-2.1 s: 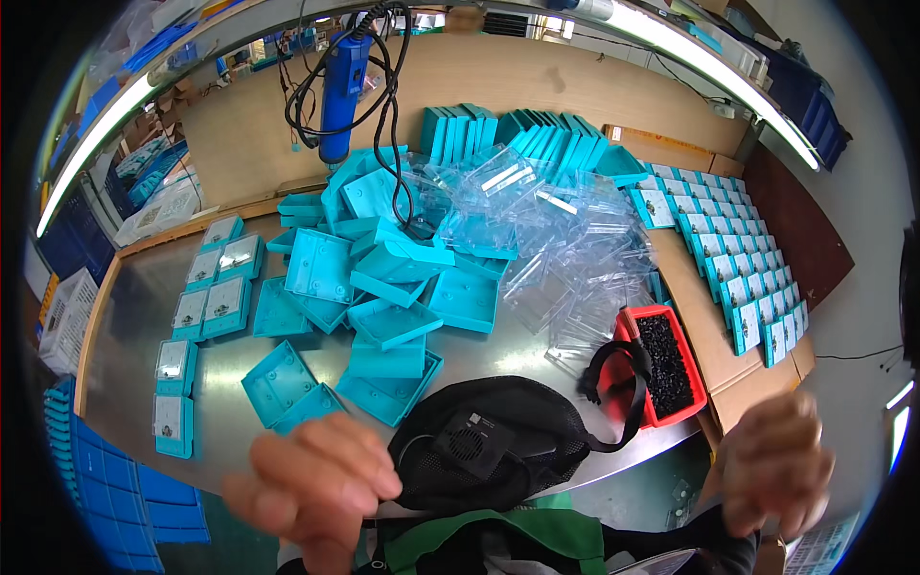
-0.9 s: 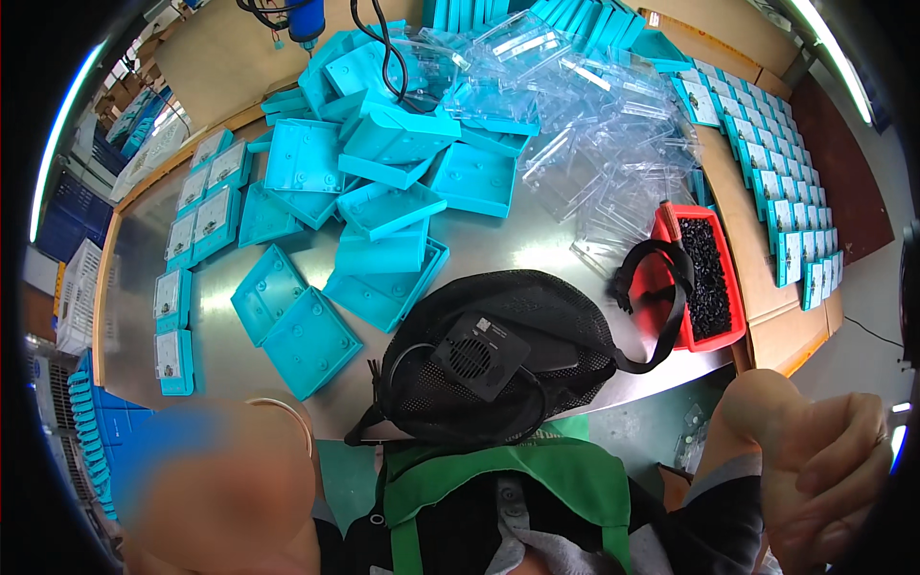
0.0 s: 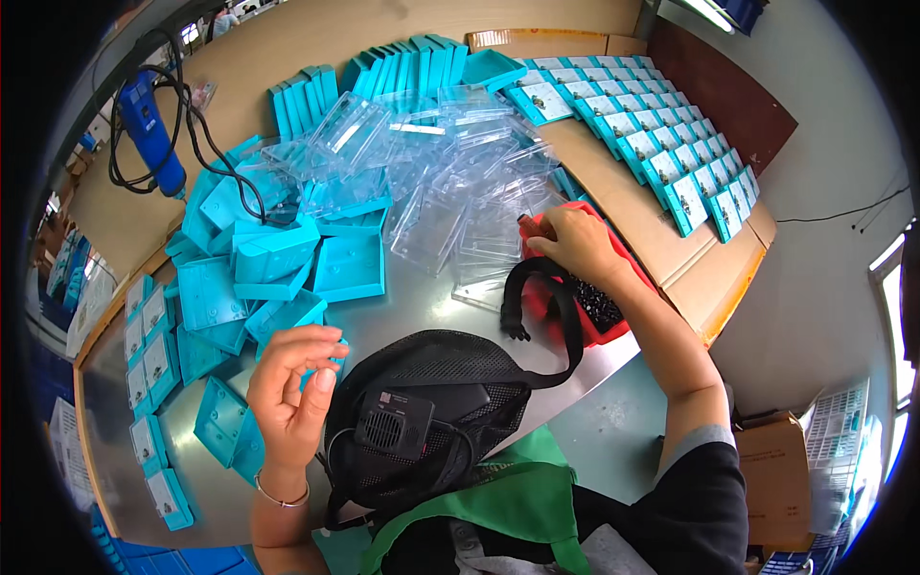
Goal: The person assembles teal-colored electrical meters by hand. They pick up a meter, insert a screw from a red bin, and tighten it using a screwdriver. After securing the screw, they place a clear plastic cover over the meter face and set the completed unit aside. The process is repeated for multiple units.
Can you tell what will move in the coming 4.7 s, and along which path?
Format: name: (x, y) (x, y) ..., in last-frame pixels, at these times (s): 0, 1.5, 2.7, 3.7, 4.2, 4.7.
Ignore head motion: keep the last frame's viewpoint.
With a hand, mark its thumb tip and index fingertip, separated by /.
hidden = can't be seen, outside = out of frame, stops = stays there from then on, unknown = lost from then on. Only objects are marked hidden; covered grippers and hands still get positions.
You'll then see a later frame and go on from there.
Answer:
red-handled screwdriver: (535, 226) (372, 303) (436, 206) (439, 281) hidden hidden
teal voltmeter with white dial: (687, 206) (355, 282) (341, 296) (320, 290) stops
clear plastic cover: hidden hidden (365, 250) (404, 299) (396, 303) (396, 303)
left hand: (329, 371)/(327, 349) (313, 313)/(327, 290) (323, 329)/(322, 304) (293, 320)/(294, 300) stops
right hand: (536, 244)/(549, 235) (372, 313)/(348, 284) (398, 215)/(401, 211) (431, 295)/(423, 282) (588, 248)/(589, 246) (573, 246)/(572, 241)

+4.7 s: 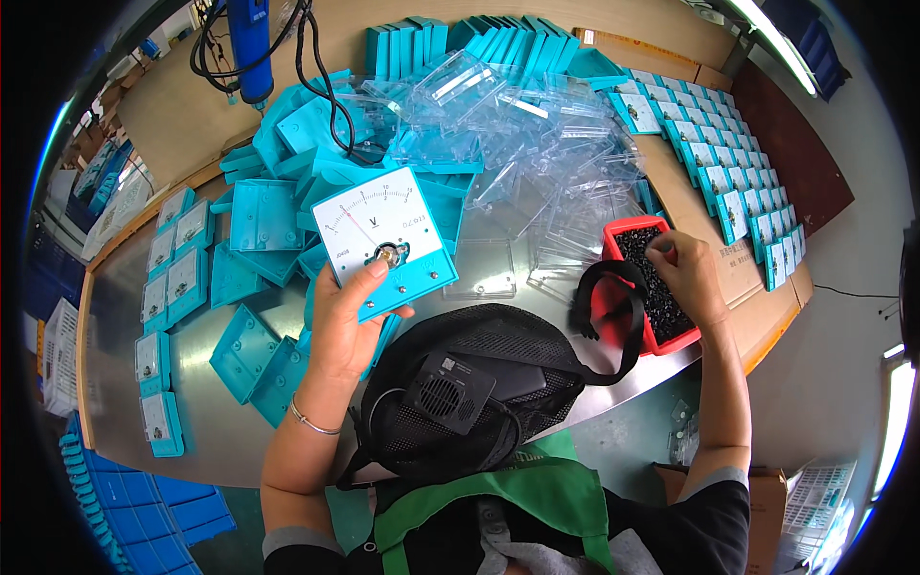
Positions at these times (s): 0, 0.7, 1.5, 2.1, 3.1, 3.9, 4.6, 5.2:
red-handled screwdriver: hidden (543, 288) (513, 226) (505, 240) (507, 260) (529, 231) (504, 263) (523, 255)
teal voltmeter with white dial: (385, 241) (381, 244) (381, 246) (386, 247) (385, 245) (423, 265) (436, 274) (431, 271)
clear plastic cover: (480, 269) (480, 269) (480, 269) (480, 269) (488, 263) (441, 221) (438, 256) (432, 253)
small black screw: (650, 252) (488, 287) (478, 288) (480, 289) (477, 281) (452, 249) hidden hidden
left hand: (379, 264)/(379, 243) (377, 266)/(380, 244) (374, 267)/(375, 245) (380, 268)/(381, 245) (385, 266)/(383, 243) (366, 251)/(411, 246) (381, 265)/(428, 257) (405, 294)/(427, 263)
right hand: (650, 259)/(650, 254) (490, 290)/(488, 285) (482, 220)/(476, 205) (496, 226)/(497, 214) (510, 287)/(485, 246) (503, 272)/(477, 212) (494, 299)/(452, 253) (483, 281)/(483, 285)

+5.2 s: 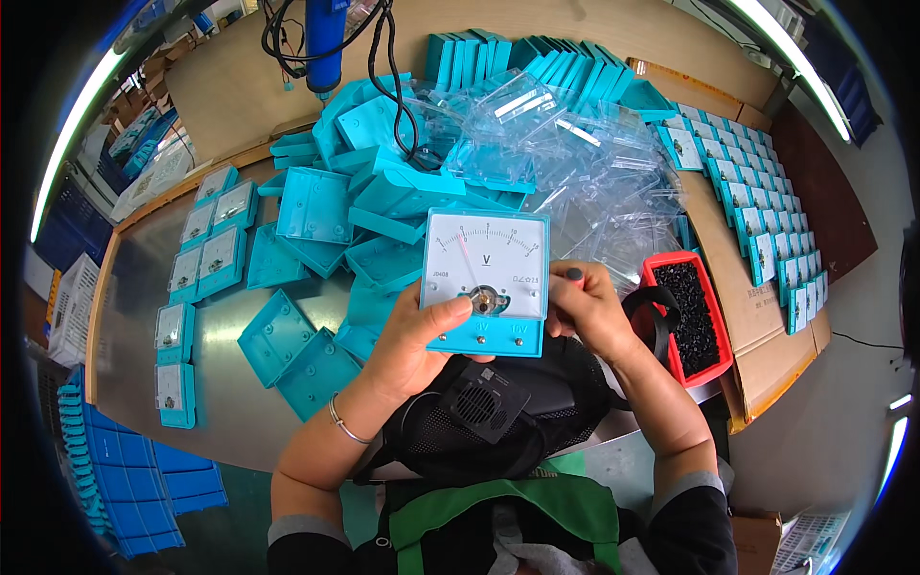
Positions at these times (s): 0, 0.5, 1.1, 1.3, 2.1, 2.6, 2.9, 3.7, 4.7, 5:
red-handled screwdriver: (572, 277) (564, 282) (553, 288) (462, 315) (566, 250) (542, 265) (531, 273) (497, 296) (598, 254) (667, 259)
teal voltmeter with white dial: (484, 282) (496, 295) (454, 252) (383, 257) (378, 290) (401, 287) (419, 294) (425, 296) (231, 291) (208, 337)
clear plastic cover: (486, 264) (499, 277) (457, 236) (374, 252) (356, 280) (376, 284) (398, 285) (412, 293) (222, 274) (205, 330)
teal plastic back case: (387, 262) (387, 262) (387, 262) (418, 264) (517, 274) (507, 255) (479, 275) (448, 282) (251, 299) (221, 342)
left hand: (462, 302)/(481, 274) (470, 313)/(494, 285) (447, 280)/(441, 238) (415, 274)/(335, 198) (328, 257)/(370, 190) (393, 266)/(407, 201) (433, 281)/(421, 218) (486, 342)/(421, 223) (228, 344)/(222, 302) (202, 370)/(201, 330)
right hand: (532, 298)/(530, 301) (505, 330)/(495, 319) (506, 298)/(519, 278) (440, 311)/(452, 283) (554, 260)/(555, 239) (524, 310)/(500, 224) (499, 271)/(471, 234) (467, 360)/(461, 240) (552, 269)/(535, 242) (658, 259)/(657, 251)

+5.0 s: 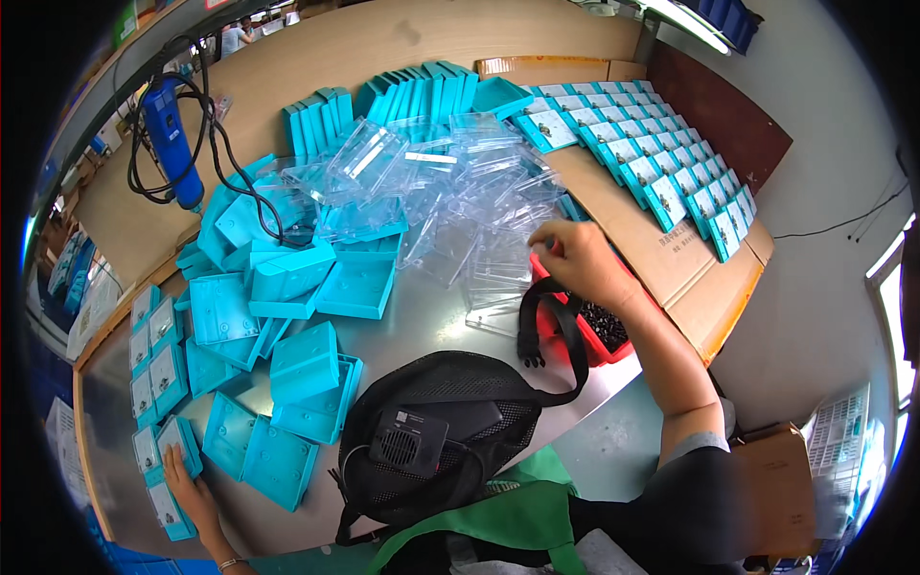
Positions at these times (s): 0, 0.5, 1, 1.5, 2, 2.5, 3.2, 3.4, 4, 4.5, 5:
red-handled screwdriver: (553, 247) (512, 276) (451, 317) (393, 305) (407, 312) (405, 325) (462, 247) (449, 251) (421, 260) (439, 313) (440, 319)
teal voltmeter with white dial: (666, 203) (671, 201) (335, 330) (342, 354) (346, 355) (355, 363) (344, 353) (314, 337) (284, 336) (293, 338) (301, 340)
clear plastic cover: hidden hidden hidden hidden hidden hidden hidden hidden (430, 298) (421, 315) (413, 316)
left hand: (186, 480)/(171, 444) (205, 422)/(180, 382) (329, 325)/(369, 308) (363, 359)/(371, 335) (365, 361)/(375, 337) (375, 370)/(387, 346) (371, 370)/(369, 342) (339, 350)/(339, 325) (308, 344)/(312, 322) unknown
right hand: (544, 251)/(540, 244) (664, 210)/(668, 211) (416, 352)/(389, 324) (399, 283)/(392, 262) (429, 288)/(414, 268) (424, 324)/(406, 290) (444, 224)/(433, 214) (444, 287)/(447, 276) (420, 274)/(417, 266) (447, 324)/(444, 309) (609, 294)/(608, 292)

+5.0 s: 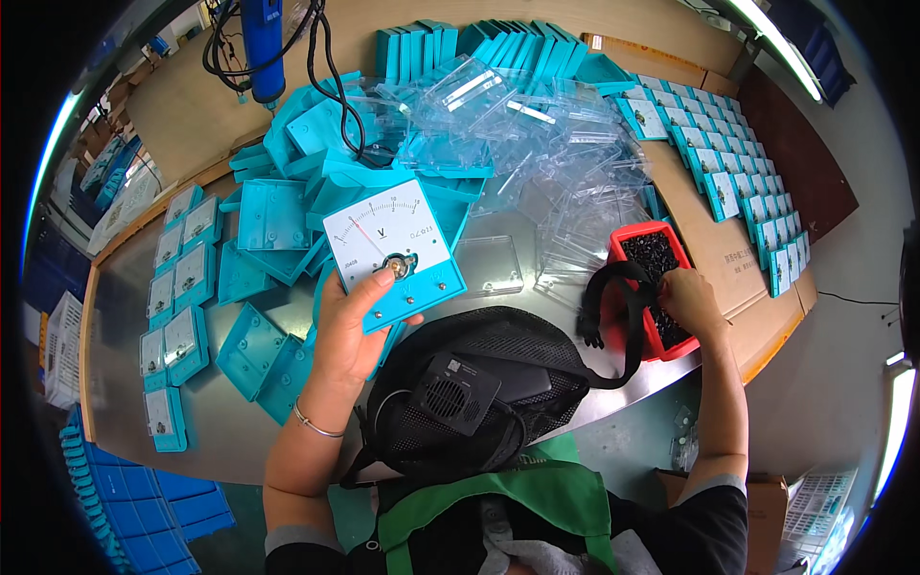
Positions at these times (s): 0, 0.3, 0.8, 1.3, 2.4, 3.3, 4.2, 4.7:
red-handled screwdriver: (506, 273) (506, 276) (505, 282) (523, 284) (519, 243) (516, 244) (573, 247) (505, 272)
teal voltmeter with white dial: (394, 254) (396, 252) (399, 255) (395, 254) (398, 255) (396, 254) (413, 265) (437, 278)
clear plastic cover: (487, 266) (487, 266) (487, 266) (487, 266) (487, 266) (487, 266) (511, 223) (435, 261)
small black screw: hidden (663, 266) (495, 284) (492, 284) (491, 287) (490, 287) hidden hidden
left hand: (387, 271)/(391, 249) (386, 269)/(393, 248) (391, 272)/(398, 251) (387, 270)/(394, 250) (390, 273)/(396, 251) (392, 274)/(396, 253) (410, 284)/(417, 262) (366, 255)/(424, 251)
right hand: (668, 293)/(667, 292) (660, 274)/(658, 269) (496, 291)/(501, 284) (493, 291)/(499, 284) (503, 218)/(498, 214) (499, 218)/(493, 216) (529, 274)/(521, 214) (474, 306)/(453, 251)

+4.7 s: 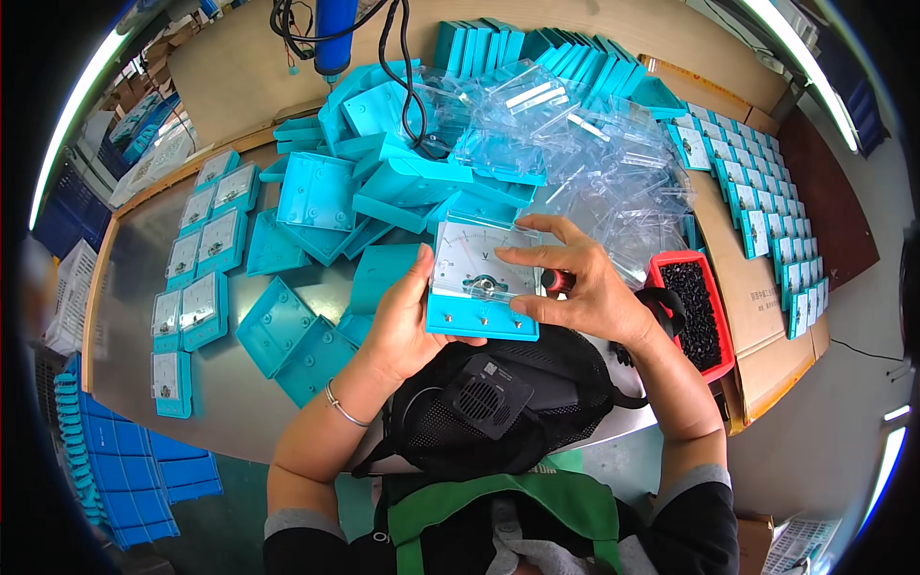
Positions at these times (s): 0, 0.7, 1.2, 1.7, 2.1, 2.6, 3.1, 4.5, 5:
red-handled screwdriver: (555, 282) (570, 300) hidden hidden hidden (523, 313) (480, 270) hidden (536, 307)
teal voltmeter with white dial: (484, 279) (484, 277) (500, 293) (505, 298) (502, 295) (448, 250) (336, 243) (457, 300) (474, 292)
clear plastic cover: (489, 262) (487, 261) (503, 275) (507, 279) (504, 277) (429, 246) (309, 256) (434, 291) (456, 286)
teal plastic back case: (382, 277) (382, 277) (382, 277) (382, 277) (382, 277) (382, 277) hidden (516, 279) (498, 276)
left hand: (416, 246)/(473, 250) (477, 301)/(481, 260) (474, 313)/(495, 267) (480, 319)/(500, 273) (479, 314)/(497, 269) (459, 296)/(361, 192) (310, 263)/(276, 173) (466, 308)/(449, 215) (487, 350)/(452, 221)
right hand: (520, 312)/(506, 254) (521, 311)/(526, 301) (504, 326)/(490, 309) (509, 342)/(500, 322) (510, 334)/(501, 319) (484, 309)/(510, 291) (433, 286)/(433, 267) (542, 292)/(507, 236) (501, 355)/(491, 248)

